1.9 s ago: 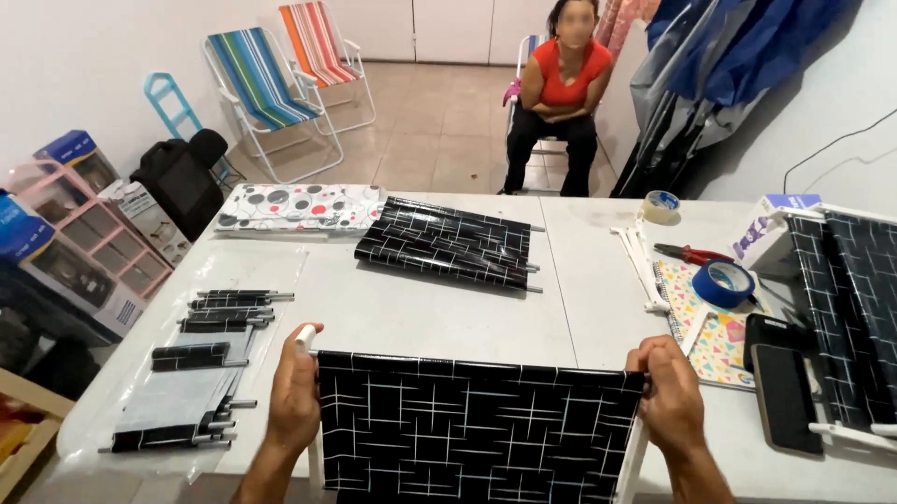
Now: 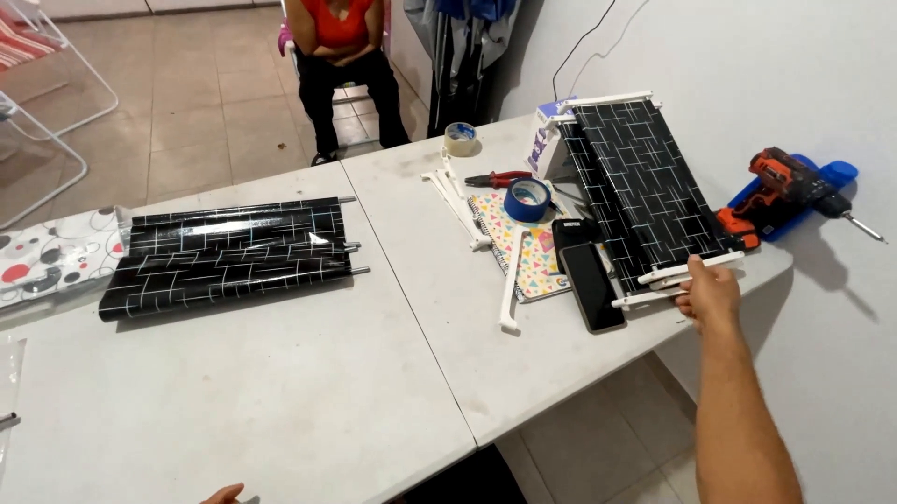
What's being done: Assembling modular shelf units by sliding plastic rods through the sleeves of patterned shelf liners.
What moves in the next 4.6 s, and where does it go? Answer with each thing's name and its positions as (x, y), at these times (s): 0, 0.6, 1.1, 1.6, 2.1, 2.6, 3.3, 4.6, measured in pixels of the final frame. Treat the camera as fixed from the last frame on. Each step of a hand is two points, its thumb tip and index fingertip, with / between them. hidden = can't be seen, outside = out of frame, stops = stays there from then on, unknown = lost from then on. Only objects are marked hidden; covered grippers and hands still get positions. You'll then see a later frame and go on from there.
black patterned liner with rods: (224, 277) (224, 277) (206, 294) (312, 405) (319, 406) (286, 415) (245, 450) (252, 453)
white plastic side bracket: (512, 277) (512, 277) (512, 277) (512, 277) (512, 277) (512, 277) (509, 277) (425, 350)
right hand: (694, 258)/(697, 271) (407, 331)/(405, 321) (316, 309)/(317, 292) (444, 404)/(443, 383) (463, 396)/(463, 392) (440, 445)/(435, 399) (473, 347)/(476, 343) (434, 361)/(416, 333)

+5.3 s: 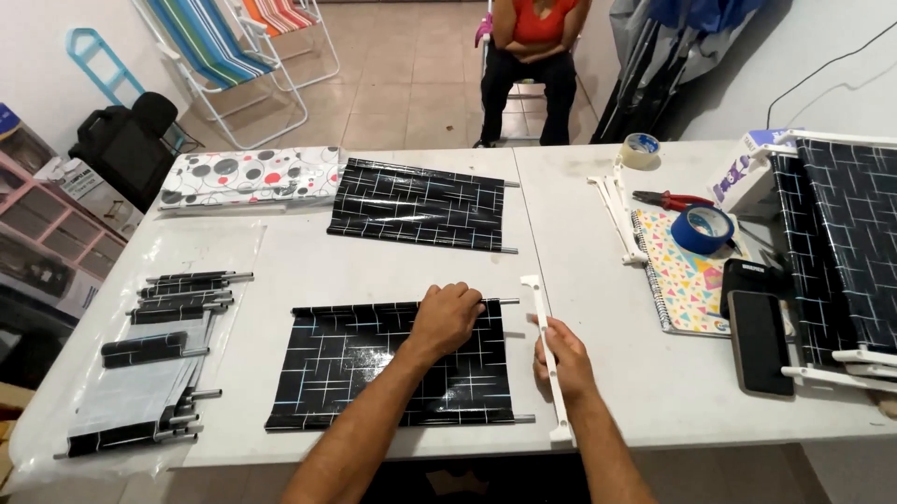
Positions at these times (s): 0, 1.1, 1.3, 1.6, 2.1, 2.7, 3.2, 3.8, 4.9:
black patterned liner with rods: (392, 364) (402, 364) (403, 365) (409, 367) (399, 353) (386, 353) (385, 364) (385, 361) (453, 302)
white plastic side bracket: (549, 361) (546, 380) (548, 384) (547, 374) (532, 363) (528, 358) (525, 356) (521, 354) (449, 385)
left hand: (482, 306)/(478, 301) (496, 310)/(497, 320) (497, 311)/(498, 321) (504, 307)/(504, 309) (520, 414)/(519, 412) (519, 416)/(509, 408) (523, 415)/(524, 410) (532, 415)/(521, 410) (376, 362)/(378, 364)
right hand: (550, 333)/(537, 317) (541, 335)/(542, 309) (540, 337)/(541, 310) (531, 339)/(543, 307) (527, 362)/(546, 333) (535, 373)/(531, 348) (532, 374)/(528, 348) (526, 378)/(526, 350) (523, 367)/(538, 331)

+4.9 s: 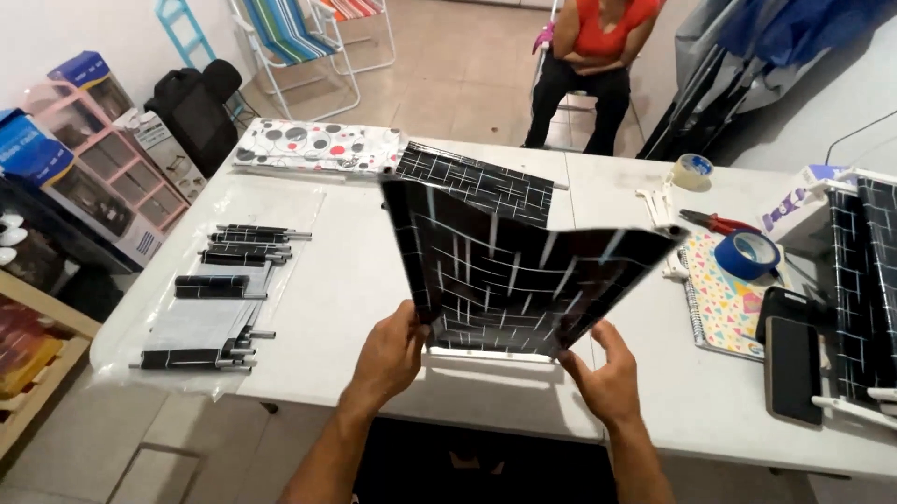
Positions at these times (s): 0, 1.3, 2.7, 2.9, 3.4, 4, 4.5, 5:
black patterned liner with rods: (505, 280) (481, 333) (474, 328) (474, 328) (462, 335) (450, 336) (457, 335) (457, 335)
white plastic side bracket: (491, 356) (366, 275) (361, 313) (361, 313) (361, 313) (344, 312) stops
white plastic side bracket: (664, 224) (664, 224) (633, 320) (617, 322) (616, 345) (599, 362) (600, 371) (598, 369)
left hand: (425, 325)/(424, 328) (421, 270)/(440, 265) (515, 421)/(516, 415) (522, 369)/(527, 362) (552, 298)/(552, 294) (555, 293)/(546, 295) (567, 296)/(556, 304) (563, 295)/(558, 306)
right hand: (560, 351)/(576, 323) (486, 424)/(491, 408) (616, 347)/(615, 318) (619, 327)/(602, 319) (622, 337)/(615, 319) (593, 333)/(595, 307) stops

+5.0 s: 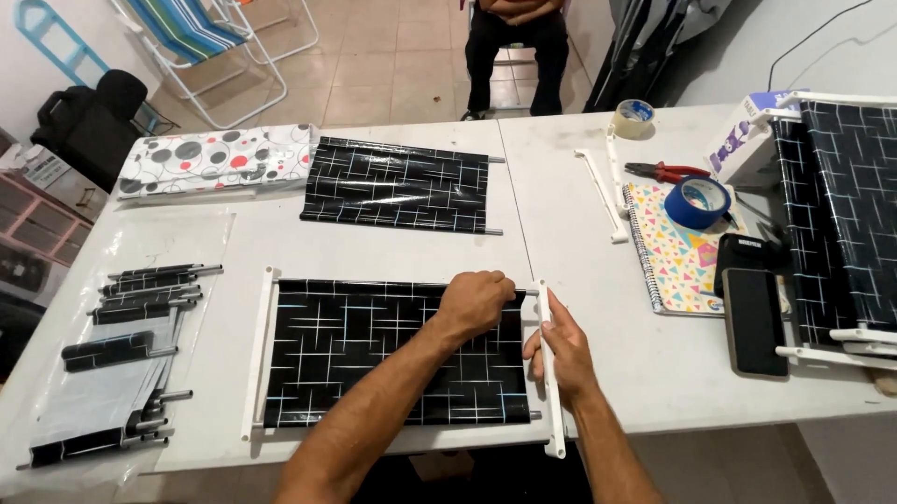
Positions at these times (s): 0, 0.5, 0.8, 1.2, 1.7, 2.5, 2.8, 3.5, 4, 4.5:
black patterned liner with rods: (398, 353) (398, 357) (400, 342) (395, 347) (395, 335) (392, 333) (387, 331) (381, 348) stops
white plastic side bracket: (258, 353) (259, 359) (273, 343) (269, 348) (266, 337) (263, 336) (259, 335) (249, 352) (246, 357) (245, 360)
white plastic side bracket: (551, 368) (544, 374) (535, 358) (532, 364) (532, 346) (532, 344) (527, 344) stops
left hand: (506, 288)/(505, 300) (508, 292)/(505, 304) (507, 292)/(503, 280) (524, 411)/(531, 398) (531, 393)/(531, 379) (522, 402)/(530, 387) (514, 397)/(520, 387) (526, 416)/(523, 405) (529, 421)/(521, 403) (523, 420)/(524, 397)
right hand: (546, 326)/(546, 291) (538, 328)/(542, 293) (520, 335)/(536, 295) (521, 342)/(540, 306) (534, 366)/(545, 342) (537, 360)/(541, 338) (531, 360)/(536, 333) (529, 361)/(540, 336) (528, 362)/(542, 341) (533, 362)/(547, 348)

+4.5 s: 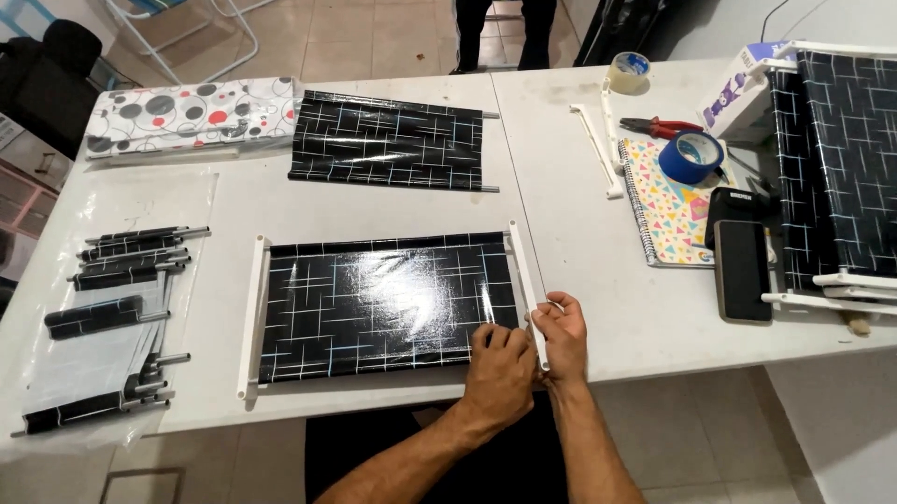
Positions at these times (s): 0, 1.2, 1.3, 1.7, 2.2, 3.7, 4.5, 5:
black patterned liner with rods: (387, 307) (400, 297) (403, 290) (441, 290) (441, 295) (476, 320) outside (848, 126)
white plastic side bracket: (252, 316) (263, 292) (255, 283) (273, 286) (255, 290) (303, 259) outside (831, 12)
white plastic side bracket: (528, 297) (528, 295) (540, 286) (590, 277) (603, 281) (644, 354) outside (852, 239)
left hand: (529, 366)/(530, 344) (266, 329)/(248, 324) (255, 328)/(254, 316) (270, 324)/(291, 349) (259, 336)/(276, 362) (292, 341)/(315, 328) (378, 351)/(381, 340) (381, 353)/(383, 345)
right hand: (536, 312)/(549, 299) (532, 313)/(540, 287) (540, 311)/(544, 280) (604, 299)/(594, 280) (604, 305)/(599, 296) (681, 261)/(655, 246) outside outside

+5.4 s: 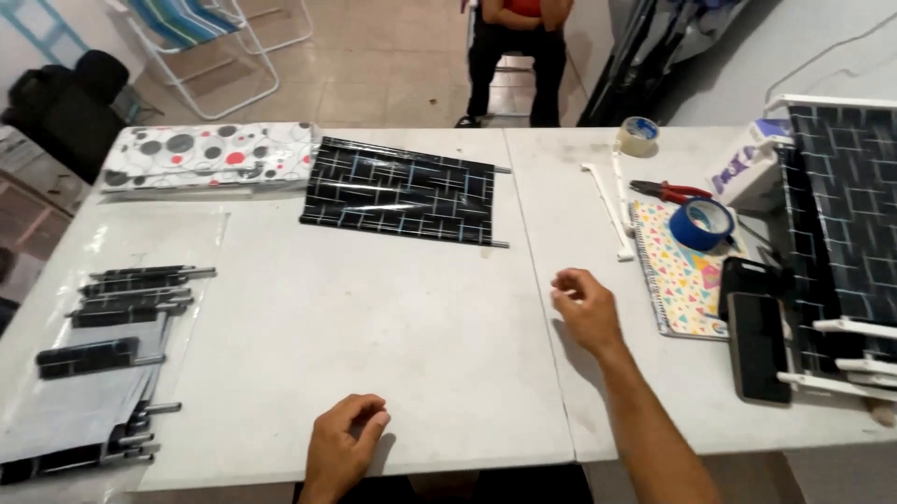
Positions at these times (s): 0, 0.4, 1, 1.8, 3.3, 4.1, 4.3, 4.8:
black patterned liner with rods: (399, 192) (404, 203) (407, 210) (395, 352) (383, 376) stops
white plastic side bracket: (607, 210) (607, 210) (607, 210) (607, 210) (589, 503) (412, 382) (422, 392) (630, 386)
left hand: (385, 413)/(385, 407) (384, 409)/(386, 405) (381, 409)/(384, 408) (405, 421)/(399, 406) outside (422, 403)/(397, 405) (429, 416)/(405, 419) (478, 404)/(488, 375)
right hand: (561, 291)/(563, 275) (495, 278)/(491, 282) (503, 269)/(500, 266) (606, 278)/(618, 261) (631, 345)/(611, 351) (535, 426)/(531, 446) (511, 425)/(500, 431) (629, 336)/(614, 324)

